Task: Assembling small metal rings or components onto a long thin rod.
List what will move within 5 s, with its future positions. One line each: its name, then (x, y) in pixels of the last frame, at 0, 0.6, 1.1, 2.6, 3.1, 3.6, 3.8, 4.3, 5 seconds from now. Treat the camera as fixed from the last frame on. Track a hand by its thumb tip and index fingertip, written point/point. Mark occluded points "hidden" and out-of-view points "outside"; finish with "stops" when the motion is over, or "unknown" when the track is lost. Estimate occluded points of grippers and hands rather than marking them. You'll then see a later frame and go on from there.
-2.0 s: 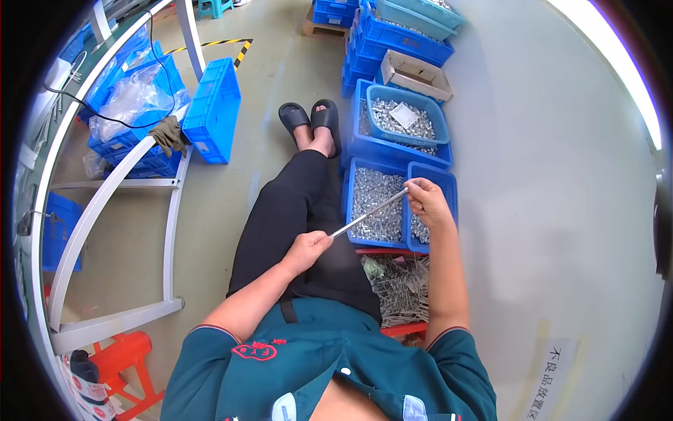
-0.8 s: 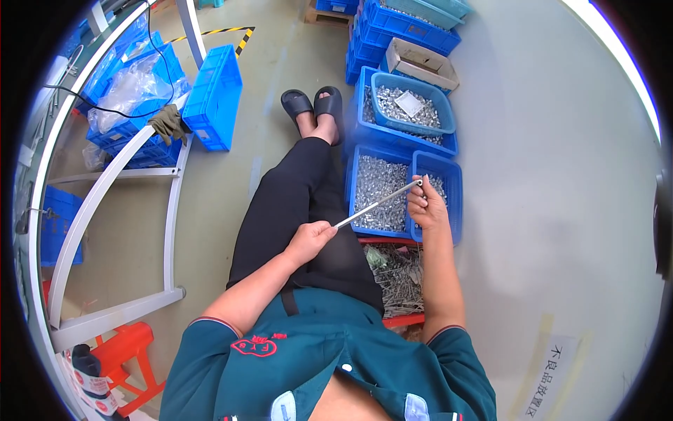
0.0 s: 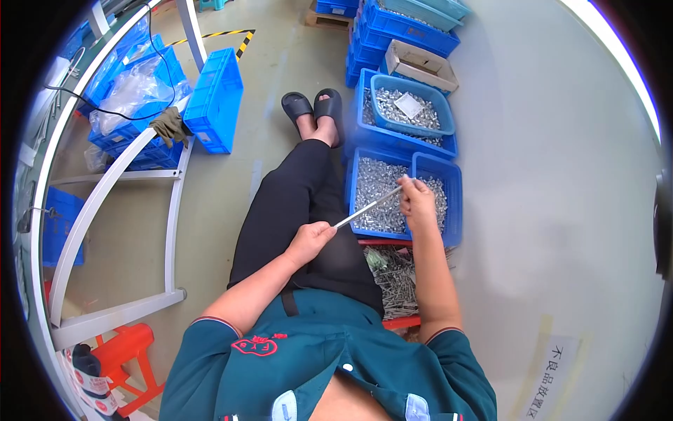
long thin metal rod: (370, 206) (368, 195) (375, 207) (376, 205) (374, 206) (373, 207) (374, 205) (365, 193) (373, 209)
handful of small metal rings: (406, 204) (395, 209) (420, 197) (425, 198) (421, 199) (417, 199) (416, 197) (389, 212) hidden
right hand: (404, 178)/(399, 182) (398, 200)/(390, 201) (425, 179)/(415, 183) (426, 178)/(420, 177) (419, 174)/(414, 180) (422, 177)/(413, 182) (423, 176)/(413, 179) (386, 197)/(376, 196) (416, 177)/(415, 183)

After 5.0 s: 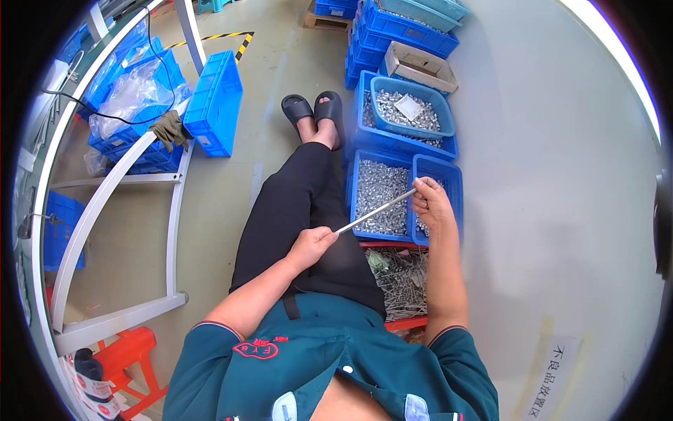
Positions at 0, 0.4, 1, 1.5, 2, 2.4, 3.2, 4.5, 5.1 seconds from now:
long thin metal rod: (375, 212) (374, 211) (369, 197) (378, 210) (374, 208) (373, 203) (374, 210) stops
handful of small metal rings: hidden hidden (399, 214) (424, 194) (414, 197) (408, 215) hidden hidden hidden
right hand: (417, 180)/(417, 185) (414, 180)/(417, 184) (395, 203)/(387, 195) (425, 180)/(420, 176) (420, 180)/(408, 178) (409, 196)/(400, 202) (419, 180)/(413, 183) (421, 182)/(419, 172) (418, 185)/(421, 177)

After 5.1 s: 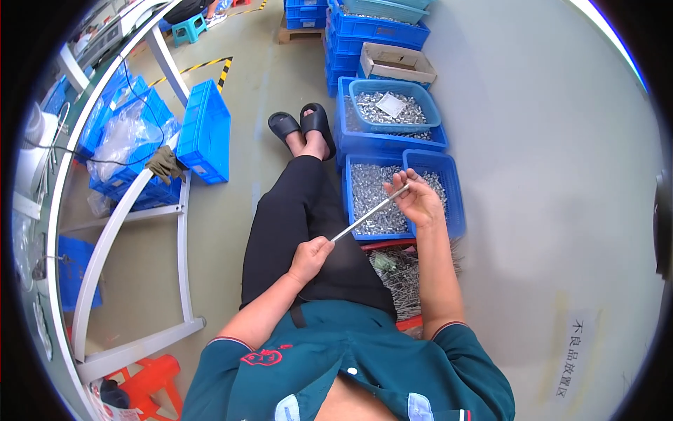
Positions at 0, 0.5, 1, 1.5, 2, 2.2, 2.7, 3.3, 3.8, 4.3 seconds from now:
long thin metal rod: (369, 214) (367, 212) (366, 213) (368, 205) (404, 213) (391, 236) (354, 217) (347, 216) (345, 214) (358, 210)
left hand: (331, 243)/(328, 251) (332, 240)/(326, 251) (329, 243)/(325, 252) (334, 235)/(329, 248) (378, 227)/(373, 249) (359, 246)/(351, 267) (323, 244)/(318, 260) (316, 244)/(314, 260) (317, 242)/(315, 257) (330, 240)/(326, 256)
right hand: (408, 181)/(409, 173) (415, 174)/(403, 170) (408, 177)/(401, 167) (382, 202)/(375, 197) (399, 212)/(389, 216) (433, 201)/(423, 203) (378, 217)/(389, 204) (365, 207)/(369, 203) (391, 191)/(385, 189) (389, 197)/(382, 195)

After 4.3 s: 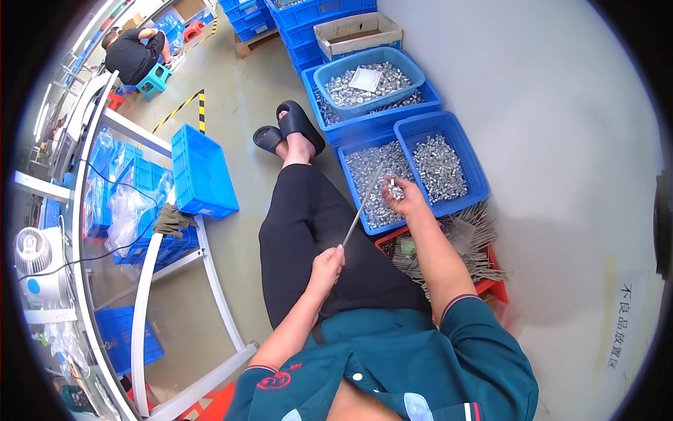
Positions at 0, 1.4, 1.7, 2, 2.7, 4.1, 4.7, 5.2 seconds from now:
long thin metal rod: (361, 207) (374, 208) (376, 207) (375, 205) (370, 209) (368, 209) (359, 198) (366, 204)
handful of small metal rings: (395, 191) (407, 182) (405, 180) (403, 178) (399, 174) (404, 185) (391, 206) (399, 187)
right hand: (396, 177)/(388, 177) (397, 164)/(393, 171) (400, 161)/(396, 169) (399, 159)/(395, 168) (396, 152)/(390, 161) (396, 161)/(390, 165) (378, 196)/(371, 197) (394, 167)/(387, 174)

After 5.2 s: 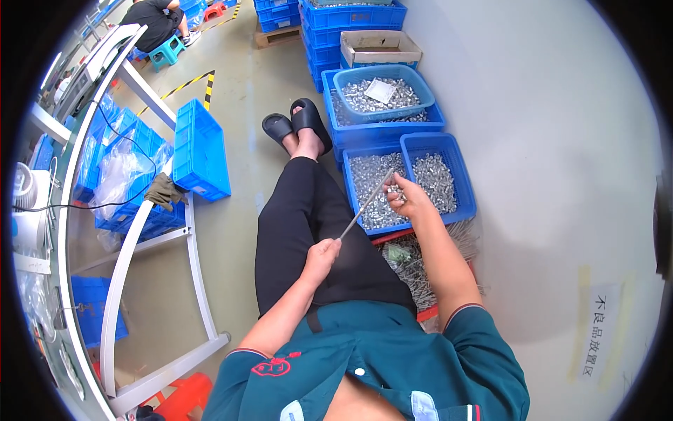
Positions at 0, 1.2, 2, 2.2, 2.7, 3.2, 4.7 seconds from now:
right hand: (395, 174)/(389, 179) (396, 163)/(392, 168) (392, 179)/(386, 176) (396, 166)/(391, 164) (399, 162)/(393, 165) (393, 165)/(389, 169) (391, 172)/(395, 172)

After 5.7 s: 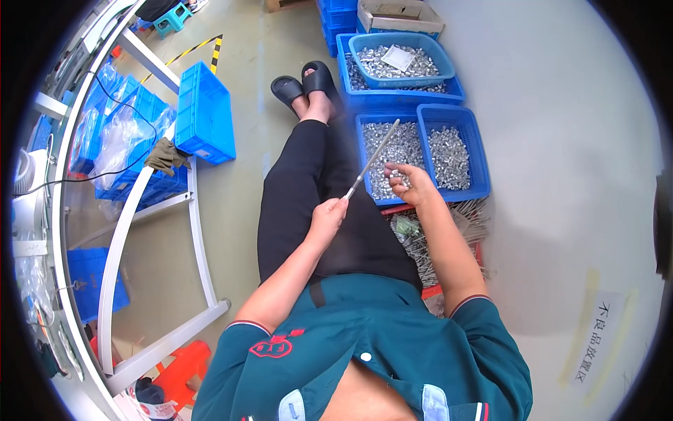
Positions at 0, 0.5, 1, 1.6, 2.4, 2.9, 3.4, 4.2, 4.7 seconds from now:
long thin metal rod: (371, 161) (379, 175) (375, 169) (369, 162) (377, 177) stops
handful of small metal rings: (400, 179) (418, 157) (410, 166) (401, 178) (417, 163) (422, 162) (419, 161) (431, 162) (429, 166)
right hand: (394, 166)/(386, 165) (422, 135)/(411, 143) (413, 142)/(411, 145) (393, 166)/(384, 167) (415, 145)/(410, 147) (427, 136)/(418, 143) (416, 137)/(415, 145) (418, 143)/(414, 144) (413, 145)/(409, 144)

